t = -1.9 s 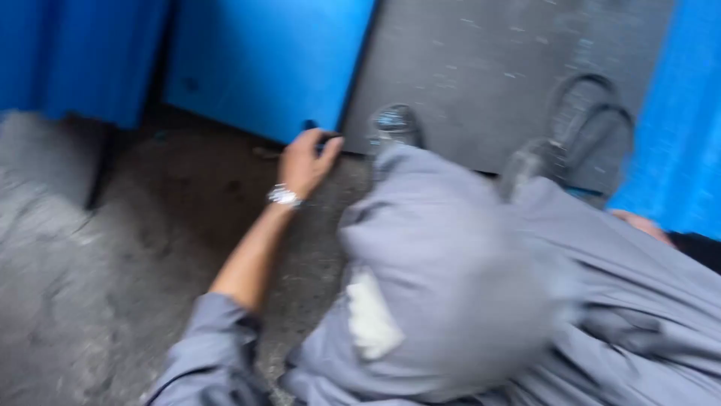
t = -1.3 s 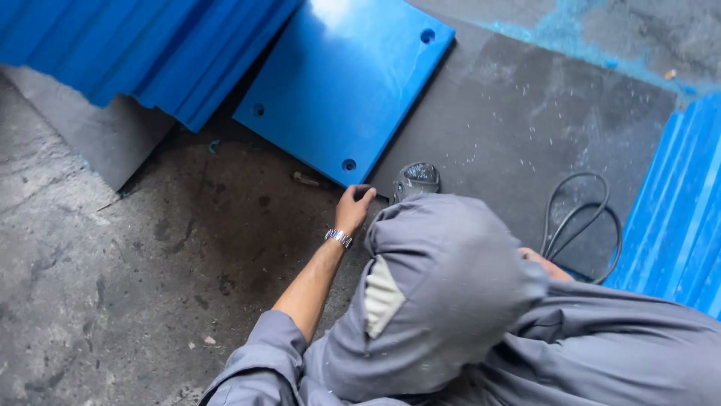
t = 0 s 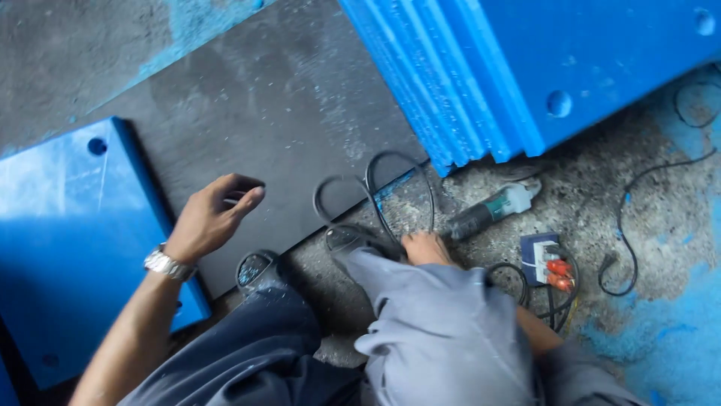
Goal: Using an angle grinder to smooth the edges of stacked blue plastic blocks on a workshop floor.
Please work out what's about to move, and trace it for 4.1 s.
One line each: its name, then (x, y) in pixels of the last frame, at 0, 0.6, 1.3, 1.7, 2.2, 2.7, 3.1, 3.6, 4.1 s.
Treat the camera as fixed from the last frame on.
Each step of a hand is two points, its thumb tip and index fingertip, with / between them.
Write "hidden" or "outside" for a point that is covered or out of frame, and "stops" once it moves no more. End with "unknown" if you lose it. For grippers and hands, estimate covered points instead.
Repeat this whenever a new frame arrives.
blue plastic block with corner holes: (603, 56) (603, 56) (566, 42) (538, 57) (441, 66) (267, 165) (280, 149) (245, 154) (325, 110)
teal and gray angle grinder: (490, 210) (525, 220) (525, 220) (525, 220) (525, 220) hidden hidden hidden (488, 202)
left hand: (259, 189)/(257, 185) (301, 180)/(287, 165) (446, 158)/(427, 159) (432, 95)/(401, 107) (291, 79)/(274, 118) (144, 200)/(167, 232) (128, 180)/(155, 201) (286, 176)/(245, 98) (267, 139)/(214, 98)
right hand: (409, 252)/(414, 241) (524, 207)/(518, 203) (491, 182)/(481, 181) (633, 175)/(597, 153) (599, 183)/(573, 119) (429, 140)/(408, 96) (403, 104)/(372, 80) (383, 122)/(358, 124) (480, 226)/(507, 225)

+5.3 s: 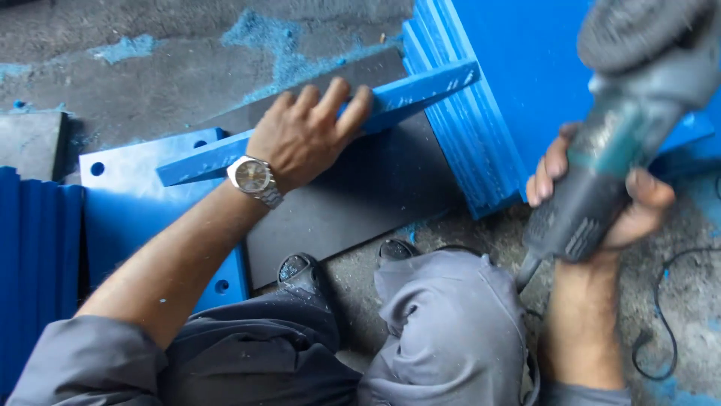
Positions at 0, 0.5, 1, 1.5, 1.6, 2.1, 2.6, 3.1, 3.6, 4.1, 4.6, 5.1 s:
blue plastic block with corner holes: (338, 126) (312, 115) (302, 115) (310, 113) (309, 111) (309, 126) (311, 170) (309, 169) (308, 169) stops
teal and gray angle grinder: (614, 135) outside outside outside outside (550, 100) (525, 182) (516, 195) (515, 193) (499, 200) (466, 209) (433, 219)
left hand: (349, 123)/(354, 83) (375, 126)/(359, 82) (385, 110)/(362, 82) (330, 129)/(313, 86) (298, 132)/(272, 94) (237, 179)/(193, 153) (238, 219)/(194, 190) (235, 217)/(190, 189) stops
right hand: (653, 176)/(570, 141) outside outside outside outside (524, 151)/(537, 109) (492, 228)/(526, 183) (482, 234)/(518, 190) (478, 234)/(518, 190) (469, 239)/(511, 193) (452, 248)/(491, 202) (427, 262)/(461, 207)

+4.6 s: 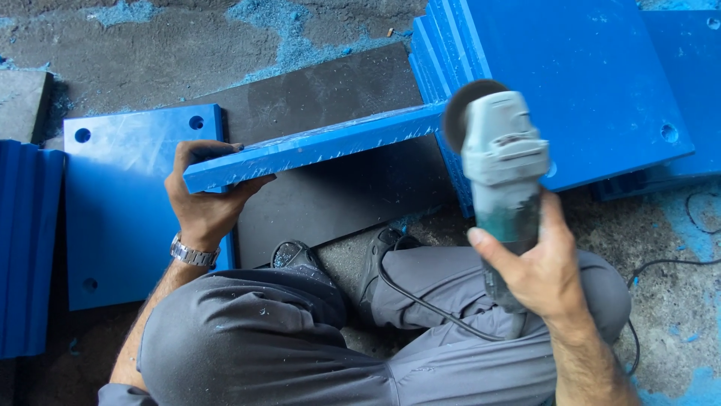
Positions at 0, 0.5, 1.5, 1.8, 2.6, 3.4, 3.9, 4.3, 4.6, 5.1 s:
teal and gray angle grinder: (504, 194) (475, 199) (440, 208) (415, 216) (347, 226) (298, 240) (302, 245) (514, 195) (447, 214) (288, 257)
left hand: (270, 178)/(224, 146) (268, 180)/(223, 146) (264, 178)/(216, 149) (263, 179)/(217, 149) (262, 182)/(219, 152) (253, 175)/(220, 152) (251, 179)/(221, 157) (265, 176)/(231, 149) stops
right hand: (485, 230)/(523, 191) (462, 241)/(496, 193) (425, 252)/(470, 187) (391, 275)/(415, 201) (346, 277)/(376, 195) (296, 306)/(307, 219) (305, 304)/(318, 219) (484, 240)/(504, 196) (452, 254)/(470, 197) (292, 310)/(312, 222)

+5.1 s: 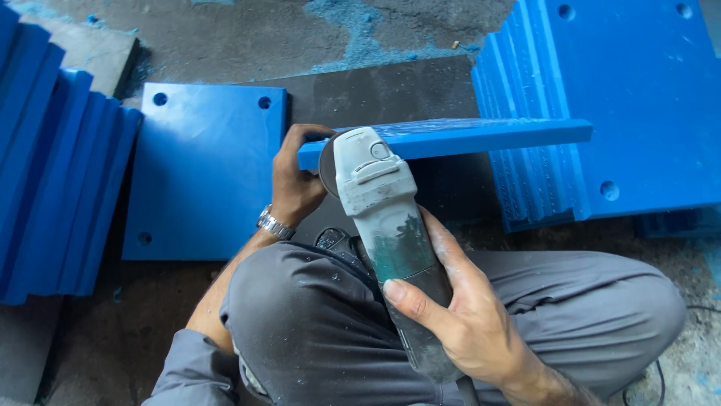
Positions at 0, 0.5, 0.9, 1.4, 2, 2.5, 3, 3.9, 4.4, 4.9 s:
blue plastic block with corner holes: (445, 139) (447, 141) (439, 142) (451, 141) (452, 140) (452, 77) (411, 58) (349, 115) (341, 136) (334, 122)
teal and gray angle grinder: (392, 239) (647, 227) (580, 238) (395, 241) (671, 224) outside (698, 239) (657, 233) (594, 222) (597, 221)
left hand: (350, 165)/(329, 136) (360, 169)/(340, 135) (356, 163)/(333, 133) (354, 163)/(334, 136) (366, 166)/(343, 132) (446, 63)/(459, 23) (524, 35)/(539, 8) (222, 101)/(211, 99) (204, 135)/(207, 131) (214, 105)/(181, 98)
right hand: (397, 287)/(413, 211) (627, 260)/(621, 221) (586, 284)/(594, 226) (396, 291)/(414, 209) (670, 251)/(660, 221) outside/(686, 237) (707, 283)/(654, 230) (645, 268)/(626, 230) (584, 258)/(573, 229) (595, 252)/(577, 232)

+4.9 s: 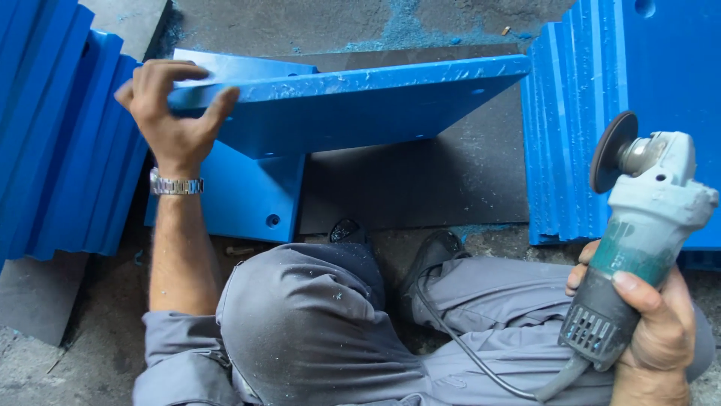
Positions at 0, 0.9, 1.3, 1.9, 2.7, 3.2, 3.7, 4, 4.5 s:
blue plastic block with corner holes: (349, 107) (429, 107) (451, 123) (443, 139) stops
teal and gray angle grinder: (636, 242) (655, 256) (663, 245) (677, 224) (667, 228) (665, 225) (663, 231) (576, 222) (572, 229)
left hand: (224, 84)/(193, 73) (477, 113)/(472, 73) (450, 139)/(444, 100) (390, 160)/(355, 142) (392, 162)/(356, 139) (395, 160)/(358, 142) (399, 161)/(359, 142) stops
right hand: (627, 278)/(611, 251) (639, 293)/(615, 256) (634, 274)/(652, 235) (630, 245)/(678, 218) (617, 246)/(668, 215) (604, 243)/(656, 210) (601, 247)/(646, 219) (549, 252)/(604, 211) (543, 256)/(595, 218)

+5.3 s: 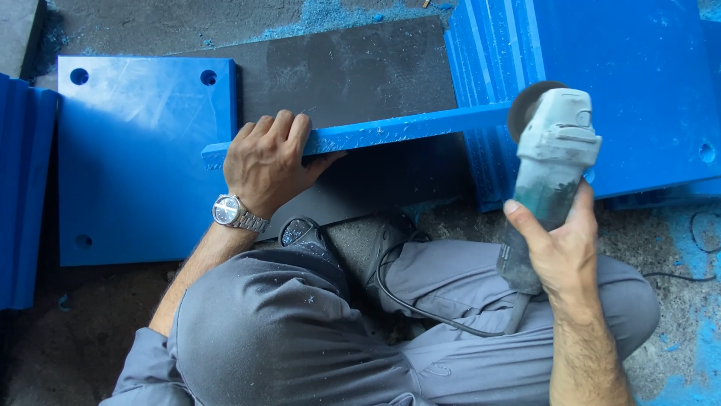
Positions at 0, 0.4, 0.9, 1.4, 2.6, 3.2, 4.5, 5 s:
blue plastic block with corner holes: (381, 131) (383, 126) (385, 126) (388, 122) (389, 115) (386, 114) (387, 116) (393, 115)
teal and gray angle grinder: (545, 186) (524, 184) (496, 182) (467, 182) (380, 190) (347, 192) (317, 196) (309, 219)
left hand: (339, 155)/(297, 132) (322, 155)/(273, 137) (312, 155)/(262, 140) (302, 154)/(255, 134) (279, 148)/(244, 124) (282, 149)/(244, 124) (276, 138)/(246, 124) (274, 149)/(252, 125)
right hand: (509, 206)/(551, 169) (480, 212)/(519, 170) (454, 211)/(491, 165) (426, 217)/(462, 168) (365, 210)/(395, 158) (334, 217)/(363, 157) (298, 237)/(319, 171) (308, 250)/(313, 189)

